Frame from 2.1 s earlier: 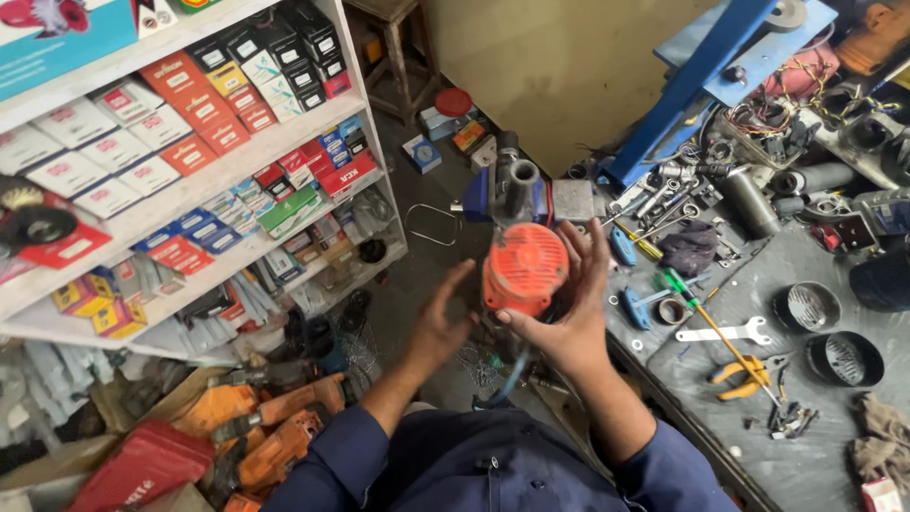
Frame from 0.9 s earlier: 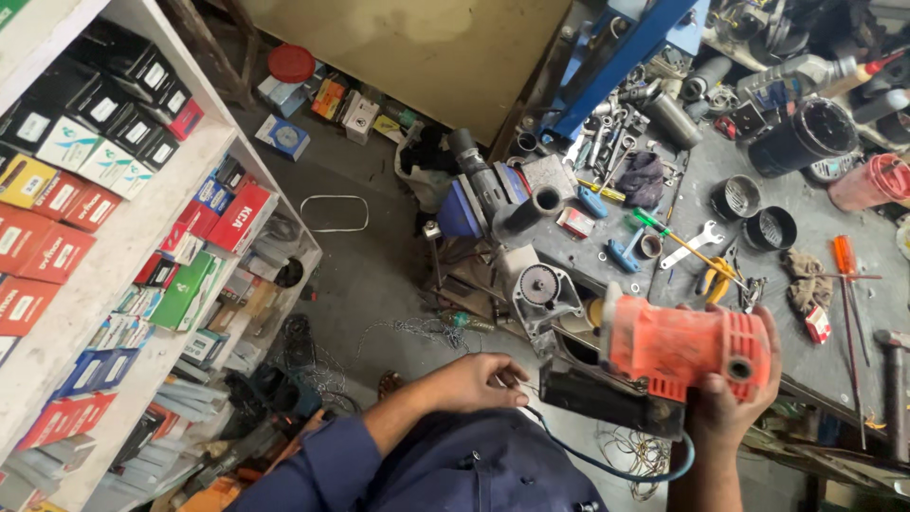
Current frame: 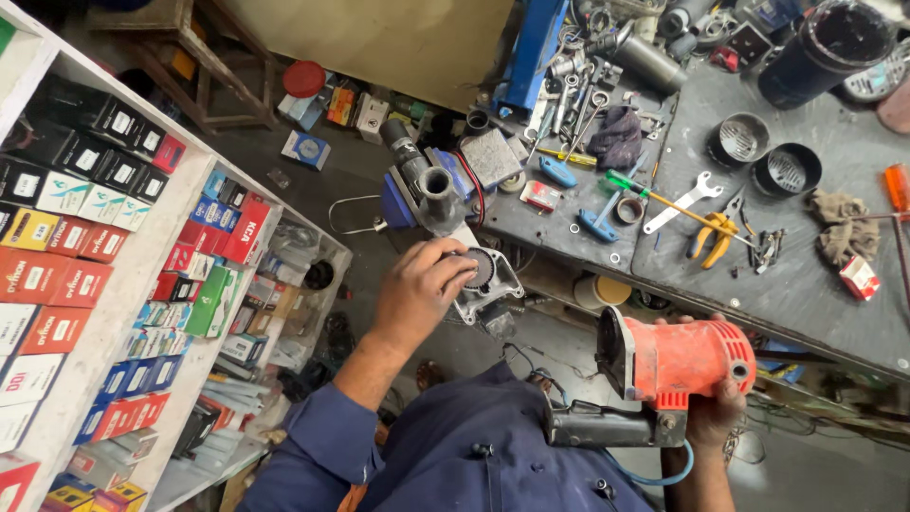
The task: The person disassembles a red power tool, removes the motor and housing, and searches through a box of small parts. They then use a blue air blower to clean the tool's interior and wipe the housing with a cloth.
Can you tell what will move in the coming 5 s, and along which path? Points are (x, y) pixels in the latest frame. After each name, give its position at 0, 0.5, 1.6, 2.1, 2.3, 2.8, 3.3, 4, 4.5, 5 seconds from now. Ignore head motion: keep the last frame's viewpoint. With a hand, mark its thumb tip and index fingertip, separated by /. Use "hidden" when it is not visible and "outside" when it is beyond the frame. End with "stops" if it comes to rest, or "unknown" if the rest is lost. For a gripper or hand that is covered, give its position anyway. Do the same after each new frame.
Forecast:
red power tool motor housing with black handle: (687, 360) (684, 356) (683, 365) (684, 362) (686, 360) (695, 347) (712, 331) (722, 322) (749, 364) (772, 467)
silver metal bearing plate: (616, 353) (612, 351) (610, 355) (610, 354) (612, 352) (619, 341) (636, 330) (648, 331) (670, 354) (700, 428)
left hand: (472, 277)/(469, 264) (472, 276)/(470, 266) (475, 274)/(469, 266) (476, 276)/(468, 265) (475, 277)/(469, 267) (479, 271)/(465, 273) (477, 270)/(465, 270) (474, 268)/(462, 268) (489, 272)/(483, 266) (674, 458)/(659, 419)
right hand: (723, 383)/(712, 316) (721, 378)/(705, 324) (716, 390)/(704, 324) (720, 388)/(705, 323) (722, 384)/(707, 318) (731, 369)/(717, 305) (754, 353)/(727, 293) (768, 334)/(725, 276) (791, 382)/(753, 324) (816, 497)/(785, 443)

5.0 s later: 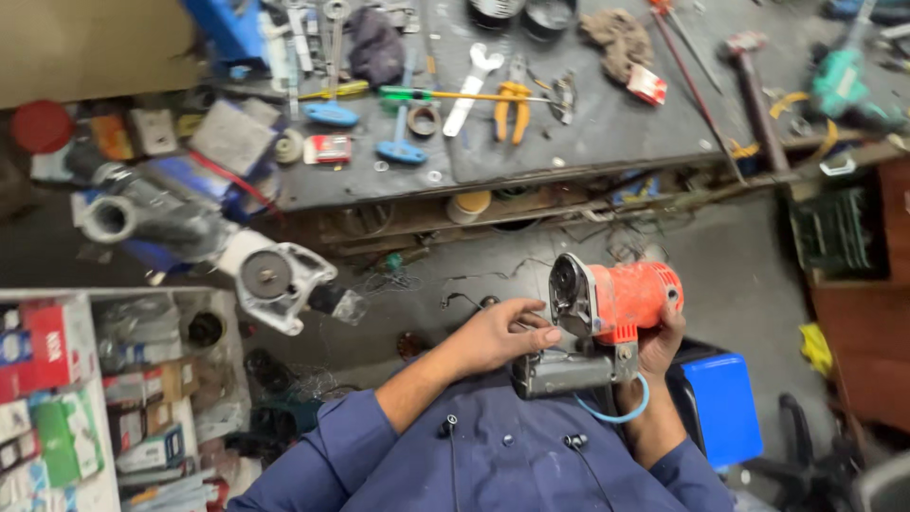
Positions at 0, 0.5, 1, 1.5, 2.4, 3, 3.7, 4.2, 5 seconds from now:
red power tool motor housing with black handle: (633, 297) (695, 226) (638, 137) (660, 102) (697, 96) (672, 89) (667, 92) (668, 91) (652, 117)
silver metal bearing plate: (572, 294) (631, 220) (574, 140) (578, 113) (622, 129) (613, 125) (593, 130) (588, 129) (591, 147)
screwdriver with green handle and yellow shaft: (458, 95) (458, 95) (458, 95) (458, 95) (458, 95) (458, 95) (623, 54) (738, 29) (769, 7)
left hand: (555, 337)/(542, 303) (629, 279)/(606, 266) (606, 190)/(594, 199) (579, 158)/(565, 170) (618, 207)/(637, 168) (543, 106)/(552, 93) (611, 63)/(608, 42) (714, 21)/(702, 17) (790, 15)/(794, 8)
right hand: (671, 303)/(640, 267) (734, 225)/(699, 204) (658, 146)/(667, 119) (697, 128)/(699, 83) (684, 89)/(678, 77) (673, 69)/(670, 77) (668, 67)/(668, 74) (669, 69)/(668, 73) (658, 80)/(652, 50)

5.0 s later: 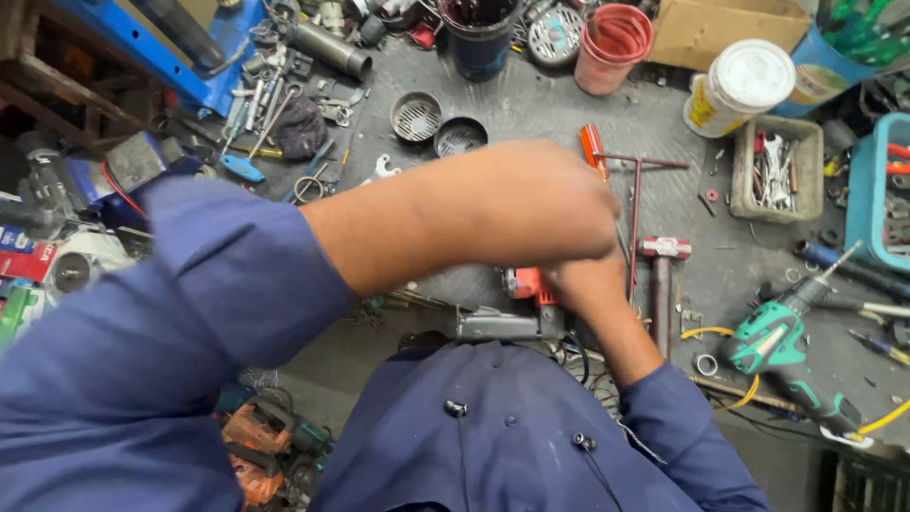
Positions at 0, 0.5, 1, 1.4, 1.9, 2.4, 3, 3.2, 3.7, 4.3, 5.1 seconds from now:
red power tool motor housing with black handle: (529, 282) (548, 303) (544, 261) (543, 259) (540, 263) (550, 269) (548, 272) (547, 273) (545, 273) (580, 280) (575, 282)
silver metal bearing plate: (508, 282) (511, 277) (514, 273) (514, 263) (513, 267) (515, 271) (512, 271) (511, 271) (465, 242) (496, 253) (489, 242)
motor armature with white fan: hidden hidden hidden hidden hidden hidden hidden hidden (515, 271) (562, 278) (552, 279)
screwdriver with green handle and yellow shaft: (523, 241) (552, 239) (383, 203) (275, 180) (316, 173) stops
left hand: (560, 247)/(572, 241) (580, 224)/(564, 248) (547, 141)/(557, 156) (359, 186)/(360, 178) (498, 309)/(506, 215) (517, 307)/(519, 226) (515, 308)/(519, 234) (515, 307)/(519, 235) (473, 282)/(469, 197) (489, 285)/(504, 207) (547, 294)/(537, 265)
right hand: (540, 249)/(547, 218) (543, 258)/(559, 254) (543, 240)/(553, 238) (532, 285)/(543, 232) (524, 298)/(538, 234) (533, 306)/(547, 239) (531, 305)/(543, 241) (532, 308)/(542, 242) (530, 307)/(542, 242) (550, 309)/(588, 249) (547, 307)/(572, 249)

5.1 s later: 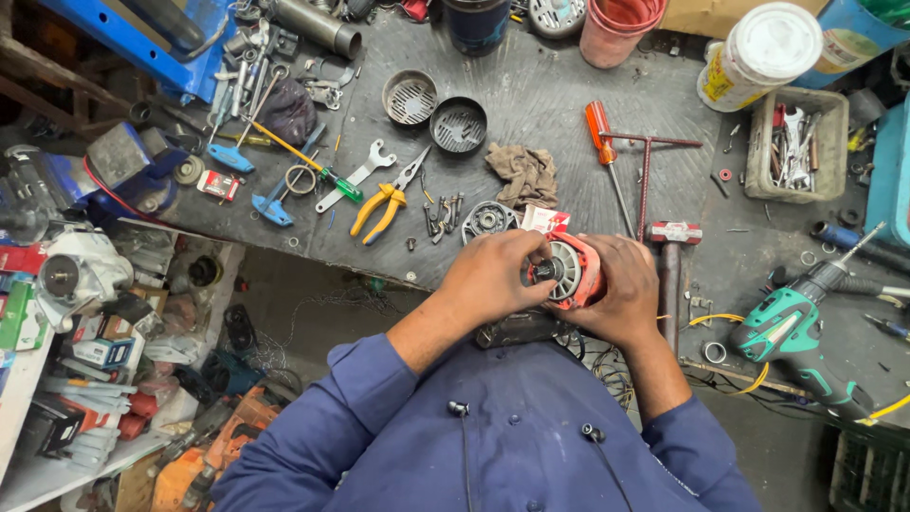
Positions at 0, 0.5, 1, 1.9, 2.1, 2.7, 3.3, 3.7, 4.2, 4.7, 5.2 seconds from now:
red power tool motor housing with black handle: (580, 273) (582, 273) (583, 273) (583, 275) (583, 273) (559, 266) (556, 267) (559, 269) (556, 261) (555, 261) (560, 267)
motor armature with white fan: (556, 270) (556, 270) (556, 271) (556, 272) (558, 273) (534, 264) (539, 268) (538, 267) (503, 261) (501, 266) (501, 276)
left hand: (551, 287)/(541, 256) (550, 287)/(541, 260) (550, 287)/(542, 260) (531, 250)/(508, 177) (476, 223)/(451, 163) (494, 274)/(502, 184) (525, 284)/(529, 253) (522, 282)/(533, 252) (474, 276)/(474, 249) (479, 297)/(478, 232) (488, 310)/(469, 256)
right hand: (551, 299)/(578, 239) (550, 301)/(577, 240) (549, 302)/(577, 240) (548, 302)/(581, 241) (549, 304)/(581, 241) (548, 303)/(560, 230) (548, 301)/(560, 236) (548, 302)/(558, 236) (541, 297)/(559, 231) (536, 295)/(558, 228) (551, 303)/(563, 234)

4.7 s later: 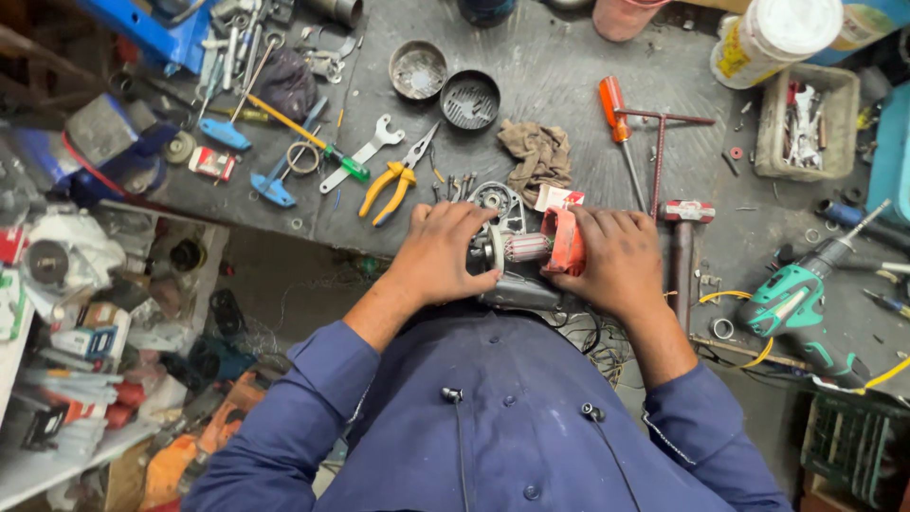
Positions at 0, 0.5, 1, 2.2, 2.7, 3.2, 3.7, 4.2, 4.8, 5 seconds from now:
motor armature with white fan: (518, 247) (516, 258) (508, 247) (308, 340) (309, 345) (336, 339) (360, 344) (376, 340) (389, 332) (399, 296)
left hand: (494, 279)/(493, 213) (503, 292)/(483, 237) (499, 276)/(484, 219) (276, 366)/(300, 298) (282, 370)/(306, 301) (328, 381)/(332, 299) (339, 364)/(345, 326) (355, 360)/(359, 323) (373, 361)/(378, 305) (393, 339)/(394, 274)
right hand: (551, 275)/(575, 208) (565, 283)/(579, 214) (564, 290)/(572, 222) (375, 373)/(377, 345) (376, 380)/(380, 356) (354, 383)/(370, 320) (377, 361)/(385, 328) (389, 357)/(401, 326) (399, 348)/(410, 315) (392, 322)/(409, 293)

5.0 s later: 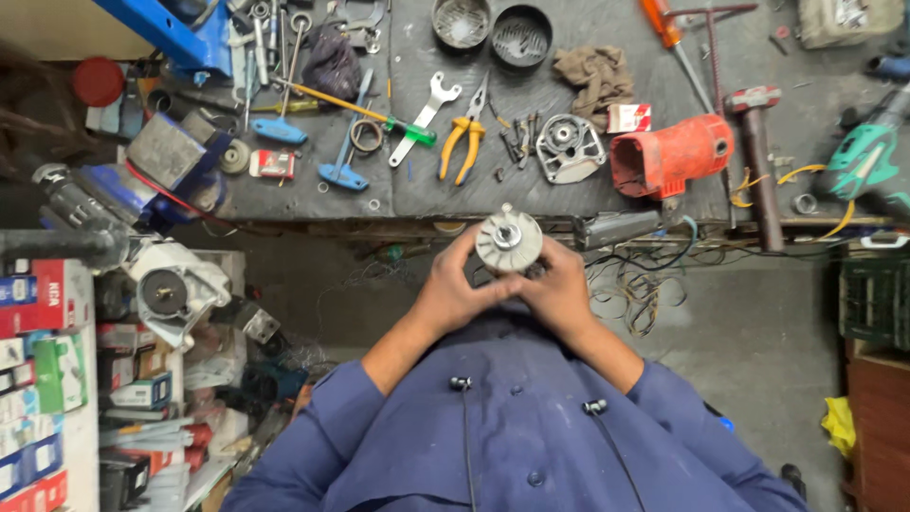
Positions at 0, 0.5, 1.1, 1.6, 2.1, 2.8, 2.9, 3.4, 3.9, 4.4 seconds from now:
silver metal bearing plate: (569, 149) (569, 149) (530, 173) (500, 216) (505, 228) (588, 261) (578, 259) (556, 247) (586, 192) (576, 166)
motor armature with white fan: (509, 243) (386, 145) (378, 136) stops
left hand: (518, 284)/(498, 224) (411, 154)/(379, 136) (473, 199)/(441, 158) (493, 214)/(472, 213) (496, 218)/(478, 216) (492, 270)/(490, 259) (509, 293)/(509, 261) (543, 306)/(550, 257) (568, 236)/(563, 220) (548, 183)/(548, 183)
right hand: (499, 274)/(507, 242) (536, 167)/(594, 102) (527, 215)/(575, 127) (507, 255)/(519, 180) (497, 273)/(529, 199) (645, 294)/(544, 216) (626, 292)/(542, 217) (577, 284)/(550, 213) (565, 244)/(647, 151) (620, 196)/(666, 99)

